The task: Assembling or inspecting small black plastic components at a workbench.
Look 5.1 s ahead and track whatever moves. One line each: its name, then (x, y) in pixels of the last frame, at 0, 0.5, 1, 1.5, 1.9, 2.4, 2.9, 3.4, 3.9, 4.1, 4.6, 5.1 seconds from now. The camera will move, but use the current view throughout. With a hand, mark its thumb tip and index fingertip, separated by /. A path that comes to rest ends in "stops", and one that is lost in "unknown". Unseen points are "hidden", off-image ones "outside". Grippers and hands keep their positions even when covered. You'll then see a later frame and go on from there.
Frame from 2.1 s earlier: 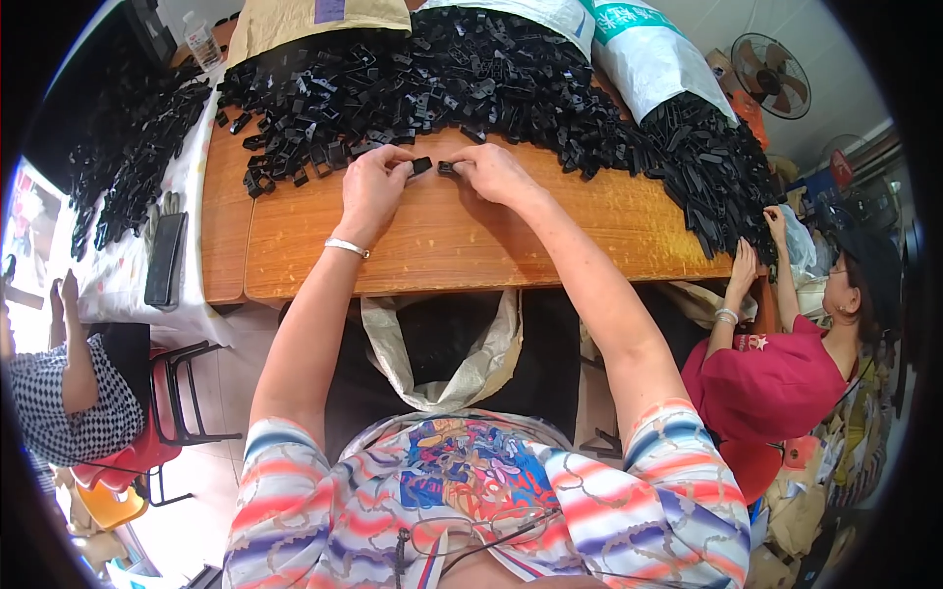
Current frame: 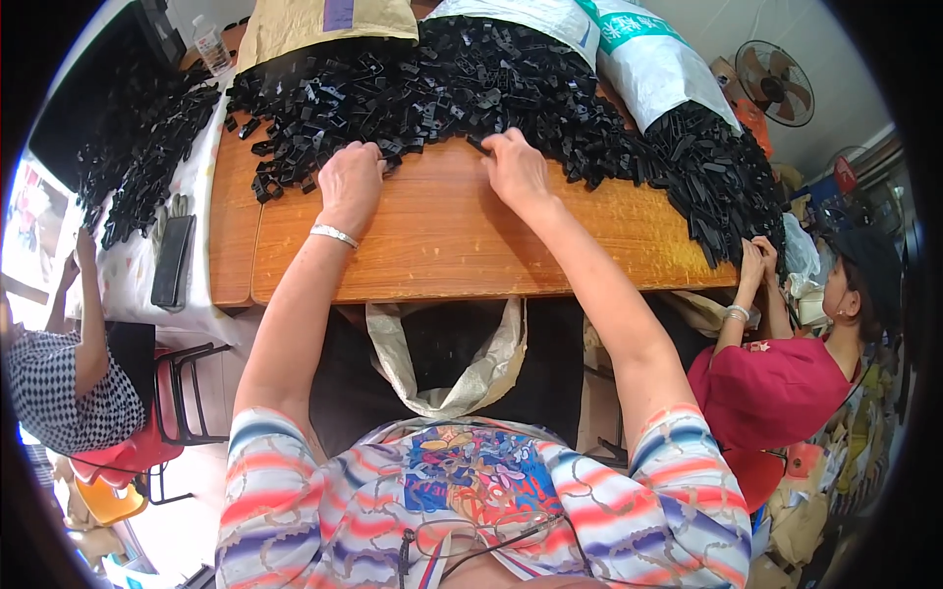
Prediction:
black plastic shell: (386, 165) (422, 194) (423, 193) (428, 203) (437, 239) hidden hidden hidden hidden hidden hidden hidden
black plastic insert: (479, 144) (473, 176) (466, 178) (447, 202) (451, 240) hidden hidden hidden hidden hidden hidden hidden
black plastic shell: hidden hidden hidden hidden hidden hidden (429, 199) (435, 195) (432, 196) (432, 193) (419, 216) (432, 219)
black plastic insert: hidden hidden hidden hidden hidden hidden hidden (505, 189) (468, 215) (471, 221) (448, 211) (449, 220)
left hand: (381, 166)/(372, 159) (420, 202)/(412, 191) (417, 204)/(411, 186) (436, 209)/(428, 193) (440, 244)/(437, 229) (386, 159)/(390, 142) (425, 186)/(419, 186) (433, 204)/(428, 183) (428, 204)/(425, 188) (430, 200)/(427, 191) (414, 215)/(415, 208) (426, 226)/(430, 212)
right hand: (481, 161)/(483, 147) (478, 171)/(476, 169) (466, 185)/(470, 171) (451, 208)/(442, 190) (445, 255)/(452, 244) (462, 286)/(464, 267) (504, 147)/(507, 121) (503, 194)/(500, 178) (506, 210)/(490, 201) (489, 210)/(476, 204) (457, 218)/(460, 197) (450, 232)/(458, 212)

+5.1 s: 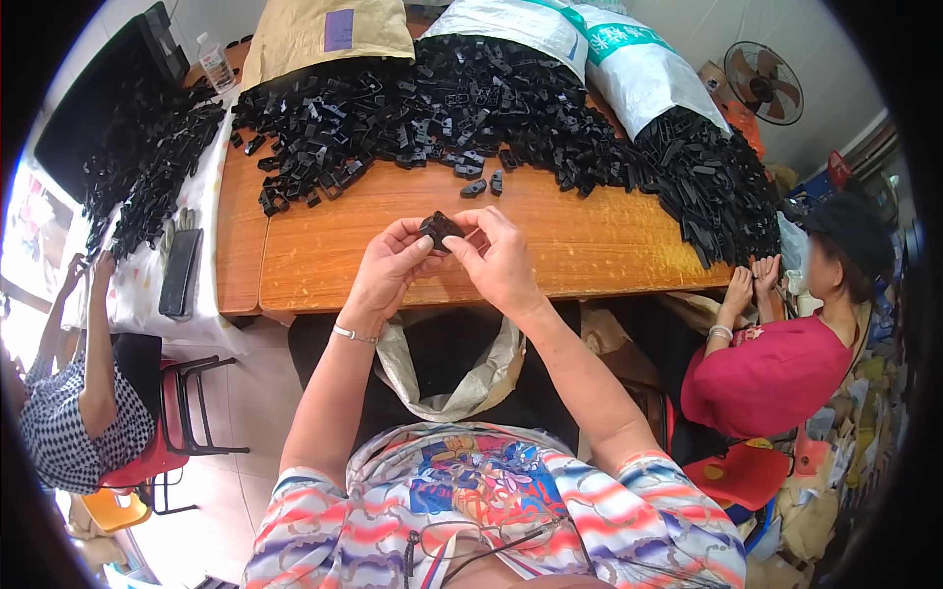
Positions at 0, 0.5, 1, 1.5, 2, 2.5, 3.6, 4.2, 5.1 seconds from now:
black plastic shell: (432, 230) (430, 250) hidden hidden hidden hidden hidden hidden hidden
black plastic insert: (448, 230) (440, 256) hidden hidden hidden hidden hidden hidden hidden
black plastic insert: (473, 188) (473, 188) (473, 188) (481, 193) (461, 211) (451, 214) hidden hidden hidden
black plastic shell: hidden hidden hidden (418, 168) (443, 205) (434, 215) hidden hidden hidden
black plastic insert: (497, 184) (497, 184) (497, 184) (497, 184) (497, 184) (497, 184) (497, 184) (482, 206) (458, 221)
black plastic shell: hidden hidden hidden hidden hidden hidden hidden (344, 191) (442, 231)
left hand: (426, 236)/(430, 223) (444, 255)/(440, 239) (416, 232)/(412, 213) (416, 171)/(410, 159) (436, 207)/(442, 200) (431, 221)/(437, 206) (426, 293)/(422, 274) (334, 197)/(340, 185) (442, 228)/(441, 211)
right hand: (450, 241)/(457, 222) (447, 271)/(457, 254) (466, 218)/(472, 209) (471, 202)/(485, 192) (467, 216)/(468, 204) (457, 232)/(462, 212) (501, 217)/(496, 209) (480, 212)/(480, 199) (452, 229)/(460, 215)

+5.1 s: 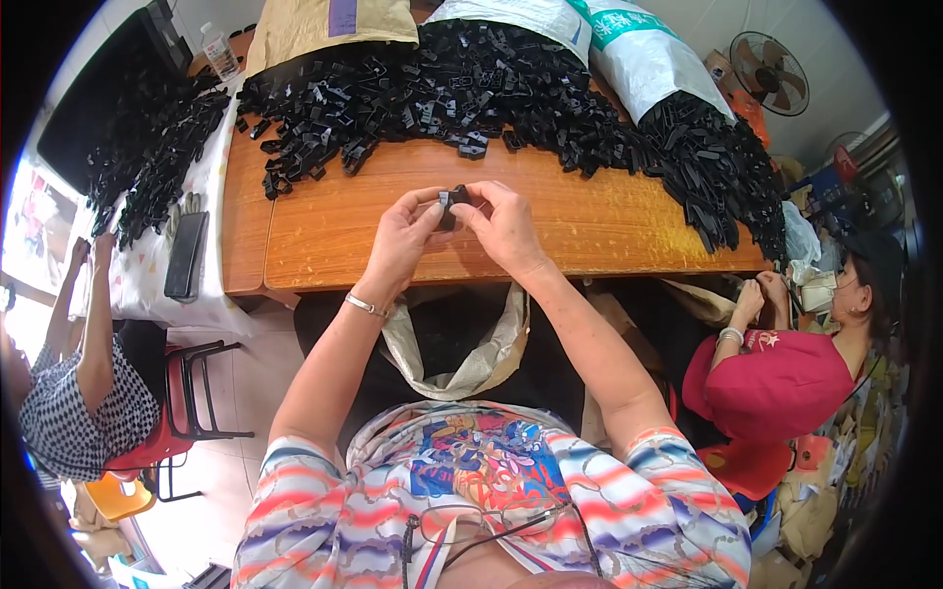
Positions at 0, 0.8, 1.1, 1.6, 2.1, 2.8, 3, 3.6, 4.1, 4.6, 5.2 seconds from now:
black plastic insert: (460, 199) (448, 214) (438, 269) hidden hidden hidden hidden hidden hidden hidden hidden
black plastic shell: (445, 211) (437, 207) (434, 258) hidden hidden hidden hidden hidden hidden hidden hidden
black plastic shell: hidden hidden hidden (350, 164) (372, 167) (412, 216) (434, 219) hidden hidden hidden hidden
black plastic insert: hidden hidden hidden (466, 146) (452, 185) (432, 209) (444, 215) hidden hidden hidden hidden
black plastic shell: hidden hidden hidden hidden hidden hidden hidden hidden hidden (416, 191) (417, 214)
black plastic insert: hidden hidden hidden hidden hidden hidden hidden hidden (467, 150) (487, 195) (489, 197)
left hand: (445, 207)/(444, 191) (450, 214)/(447, 198) (442, 257)/(444, 252) (359, 174)/(346, 160) (357, 163)/(365, 160) (405, 188)/(423, 192) (422, 212)/(433, 203) (420, 263)/(421, 248) (375, 153)/(366, 146) (407, 206)/(395, 203) (400, 209)/(421, 193)
right hand: (455, 208)/(463, 195) (448, 228)/(453, 208) (460, 245)/(465, 237) (467, 157)/(473, 146) (455, 189)/(454, 173) (442, 214)/(428, 198) (445, 223)/(434, 207) (473, 195)/(474, 189) (471, 153)/(476, 139) (500, 182)/(499, 169) (491, 207)/(491, 193)

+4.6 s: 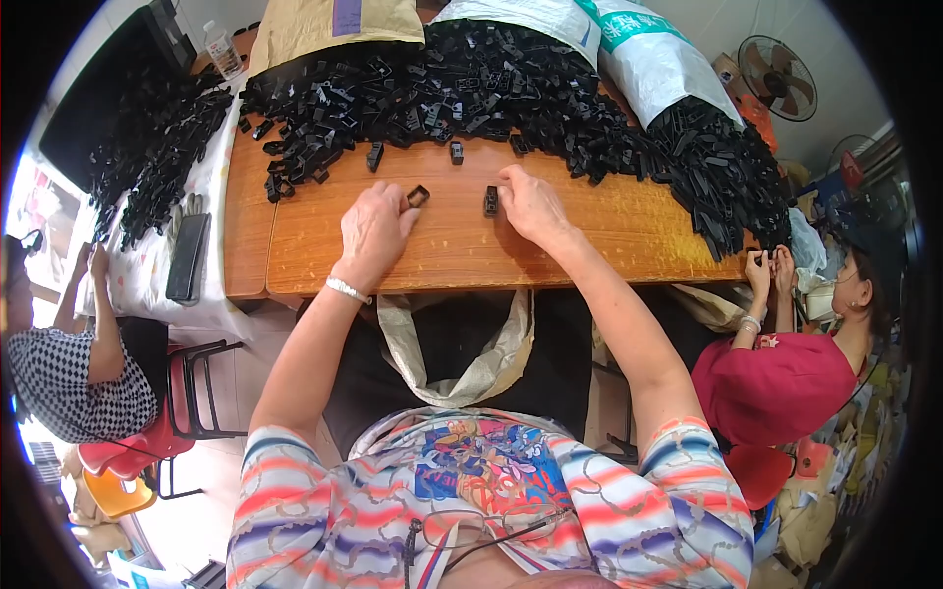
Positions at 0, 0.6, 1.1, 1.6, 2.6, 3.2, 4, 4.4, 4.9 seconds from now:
black plastic shell: (418, 196) (420, 220) (432, 224) (439, 235) hidden hidden hidden hidden hidden
black plastic insert: (491, 200) (492, 202) (449, 224) (454, 233) hidden hidden hidden hidden hidden
black plastic shell: (374, 155) (374, 155) (374, 155) (374, 155) (371, 153) (403, 174) (450, 227) (434, 227) (433, 228)
black plastic insert: (457, 152) (457, 152) (457, 152) (457, 152) (457, 152) (455, 158) (473, 194) (452, 229) (458, 224)
left hand: (409, 212)/(397, 209) (402, 214)/(424, 199) (430, 235)/(422, 219) (442, 245)/(433, 226) (377, 161)/(363, 143) (404, 185)/(393, 180) (444, 230)/(444, 211) (433, 233)/(428, 217) (423, 233)/(421, 213)
right hand: (504, 187)/(503, 174) (495, 212)/(495, 198) (452, 232)/(450, 214) (452, 244)/(448, 222) (450, 219)/(449, 203) (450, 164)/(461, 150) (466, 193)/(468, 182) (460, 223)/(464, 216) (460, 237)/(461, 215)

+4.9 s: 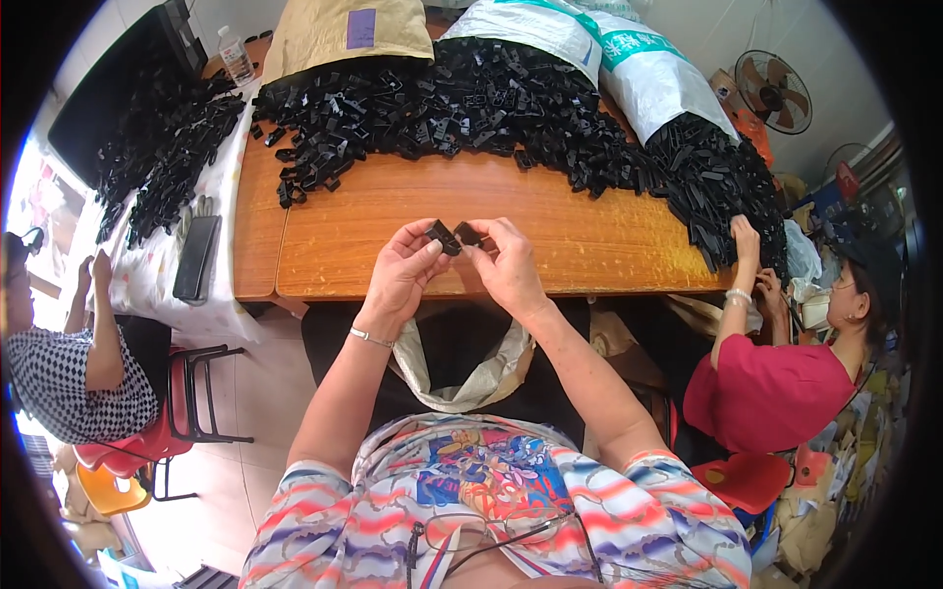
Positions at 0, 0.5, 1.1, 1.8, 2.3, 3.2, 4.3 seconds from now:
black plastic shell: (443, 237) (442, 239) (443, 268) hidden hidden hidden hidden
black plastic insert: (467, 234) (459, 243) (452, 271) hidden hidden hidden hidden
black plastic shell: hidden hidden hidden hidden (404, 163) (425, 207) (437, 279)
black plastic insert: hidden hidden hidden hidden (453, 207) (440, 211) (444, 282)
left hand: (433, 242)/(431, 223) (439, 248)/(438, 226) (454, 277)/(454, 262) (398, 156)/(407, 139) (400, 171)/(401, 154) (421, 215)/(421, 206) (449, 291)/(445, 275)
right hand: (468, 247)/(469, 225) (461, 253)/(458, 227) (457, 292)/(465, 274) (460, 145)/(455, 142) (451, 214)/(458, 198) (441, 219)/(443, 202) (460, 261)/(464, 254)

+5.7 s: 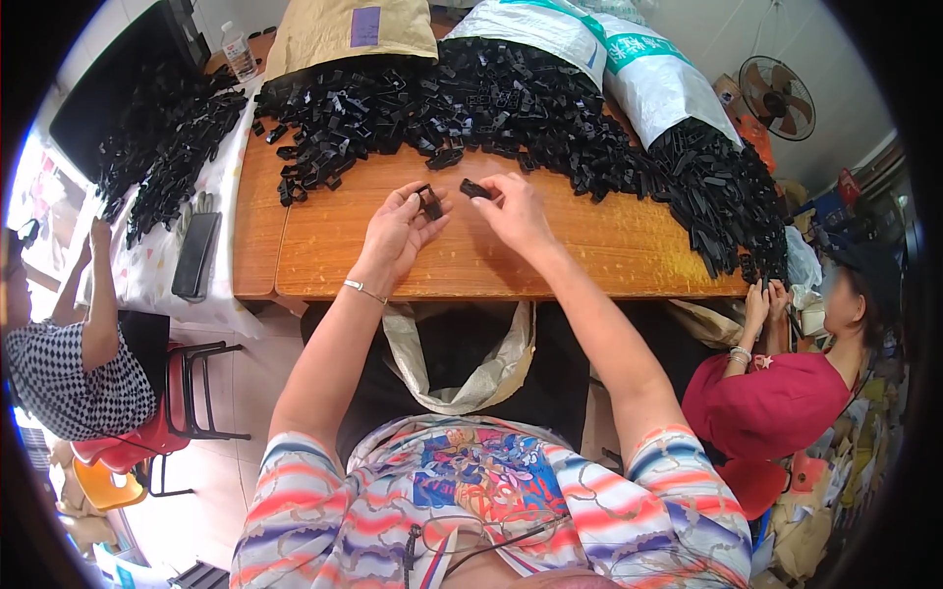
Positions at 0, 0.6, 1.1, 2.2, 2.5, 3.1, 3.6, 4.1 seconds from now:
black plastic shell: (430, 203) (440, 204) (444, 258) hidden hidden hidden hidden hidden
black plastic insert: (474, 190) (458, 212) (450, 262) hidden hidden hidden hidden hidden
black plastic shell: hidden hidden hidden (448, 165) (452, 175) (444, 193) (446, 198) (450, 253)
black plastic insert: hidden hidden hidden (474, 188) (483, 192) (456, 192) (463, 206) (458, 258)
left hand: (416, 190)/(423, 183) (437, 205)/(428, 190) (451, 265)/(450, 250) (442, 168)/(445, 155) (441, 174)/(445, 166) (439, 195)/(445, 177) (452, 210)/(449, 181) (457, 259)/(457, 250)
right hand: (474, 201)/(479, 187) (452, 220)/(459, 203) (462, 255)/(469, 249) (466, 197)/(474, 186) (478, 202)/(482, 189) (457, 205)/(460, 189) (462, 217)/(470, 199) (454, 271)/(471, 253)

